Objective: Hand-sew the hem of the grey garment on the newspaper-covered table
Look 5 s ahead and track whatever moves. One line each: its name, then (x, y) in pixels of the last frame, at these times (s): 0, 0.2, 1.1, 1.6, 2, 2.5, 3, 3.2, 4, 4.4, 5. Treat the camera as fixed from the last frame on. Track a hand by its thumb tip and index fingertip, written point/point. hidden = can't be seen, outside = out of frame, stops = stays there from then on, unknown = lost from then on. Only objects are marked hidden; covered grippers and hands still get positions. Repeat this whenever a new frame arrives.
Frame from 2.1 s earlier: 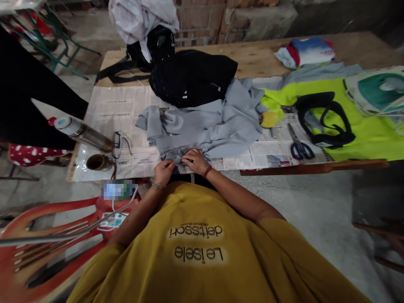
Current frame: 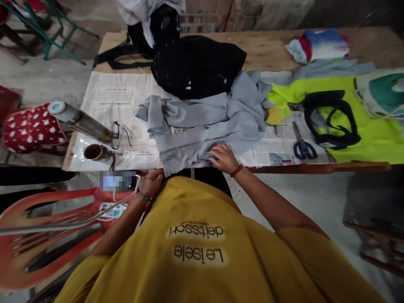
left hand: (161, 175)/(166, 176) (162, 174)/(166, 175) (161, 180)/(165, 181) (156, 178)/(161, 175) (192, 168)/(194, 163) (176, 171)/(180, 175) (190, 163)/(191, 167) (198, 161)/(197, 163) (196, 163)/(197, 165) (197, 166)/(197, 169) (199, 164)/(198, 165)
right hand: (209, 158)/(207, 155) (206, 156)/(205, 157) (213, 153)/(213, 158) (219, 159)/(214, 160) (220, 155)/(215, 156) (222, 150)/(218, 150) (223, 156)/(218, 156) (223, 156)/(218, 156) (222, 156)/(217, 156) (221, 156)/(217, 157) (225, 155)/(222, 150)

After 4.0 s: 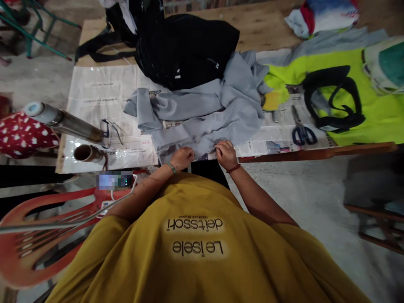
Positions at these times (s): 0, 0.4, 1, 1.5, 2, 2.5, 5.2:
left hand: (191, 157)/(192, 159) (191, 160)/(191, 163) (192, 157)/(192, 158) (198, 161)/(197, 157) (188, 162)/(189, 166) (184, 168)/(187, 171) (161, 180)/(159, 186)
right hand: (217, 148)/(212, 148) (216, 147)/(212, 148) (220, 146)/(216, 142) (222, 128)/(221, 124) (222, 128)/(221, 125) (222, 128)/(221, 125) (208, 162)/(202, 156)

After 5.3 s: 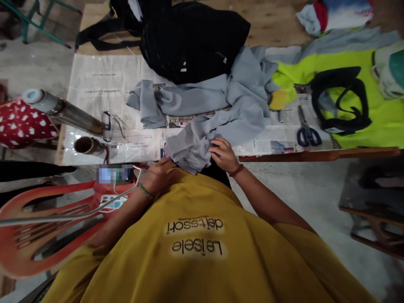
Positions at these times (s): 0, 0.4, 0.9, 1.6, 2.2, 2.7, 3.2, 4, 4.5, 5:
grey garment: (219, 116) (218, 115) (219, 114) (218, 112) (218, 112) (219, 111) (218, 111) (221, 107) (228, 103) (226, 117)
left hand: (175, 170)/(175, 170) (182, 161)/(186, 161) (170, 153)/(177, 152) (151, 142)/(157, 140) (172, 149)/(176, 148) (160, 141)/(165, 139) (153, 117)/(146, 105) (195, 204)/(197, 208) (150, 138)/(161, 136) (154, 139)/(156, 136)
right hand: (211, 153)/(206, 151) (211, 140)/(208, 140) (218, 134)/(214, 131) (236, 141)/(234, 135) (229, 135)/(225, 132) (239, 135)/(235, 128) (216, 140)/(213, 135) unknown

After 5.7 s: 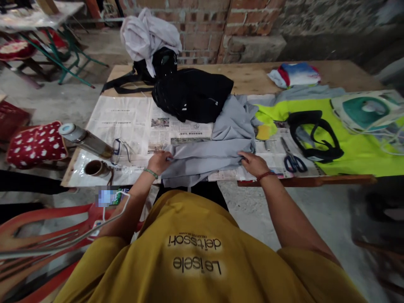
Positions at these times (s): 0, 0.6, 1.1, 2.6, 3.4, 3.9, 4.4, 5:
left hand: (167, 162)/(171, 158) (174, 196)/(178, 194) (172, 185)/(172, 173) (185, 173)/(186, 166) (184, 171)/(188, 171) (185, 172)/(189, 169) (177, 172)/(184, 169) (195, 183)/(194, 183)
right hand: (242, 161)/(236, 155) (247, 165)/(244, 162) (233, 149)/(228, 142) (253, 148)/(251, 146) stops

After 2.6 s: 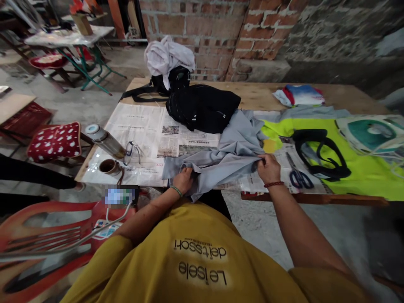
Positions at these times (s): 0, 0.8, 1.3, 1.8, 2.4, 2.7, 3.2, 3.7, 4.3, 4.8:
left hand: (191, 179)/(192, 172) (190, 177)/(193, 177) (191, 177)/(195, 175) (184, 177)/(190, 175) (200, 189)/(199, 190) (182, 188)/(185, 188) (184, 174)/(184, 177) (187, 164)/(187, 165) (164, 164)/(166, 164) (162, 166)/(165, 162)
right hand: (259, 161)/(257, 158) (257, 160)/(255, 158) (256, 162)/(254, 160) (257, 161)/(254, 159) (258, 161)/(255, 158) (259, 162)/(255, 159) (259, 162)/(256, 159) (260, 162)/(255, 160) (248, 164)/(246, 164) (234, 171)/(238, 176)

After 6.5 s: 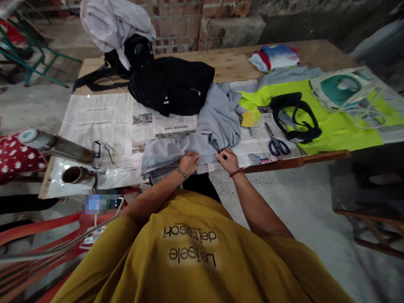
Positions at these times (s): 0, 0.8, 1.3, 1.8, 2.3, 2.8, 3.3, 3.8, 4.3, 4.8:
left hand: (196, 158)/(199, 160) (191, 157)/(190, 157) (201, 158)/(201, 158) (199, 159)/(199, 157) (190, 158)/(192, 158) (193, 163)/(197, 161) (199, 164)/(202, 163) stops
right hand: (216, 154)/(220, 159) (216, 154)/(220, 158) (215, 154)/(220, 158) (215, 154)/(219, 158) (217, 153)/(219, 156) (206, 158)/(204, 154) (206, 157)/(205, 156) (202, 167)/(204, 168) (203, 167)/(205, 169) (208, 168)/(211, 170)

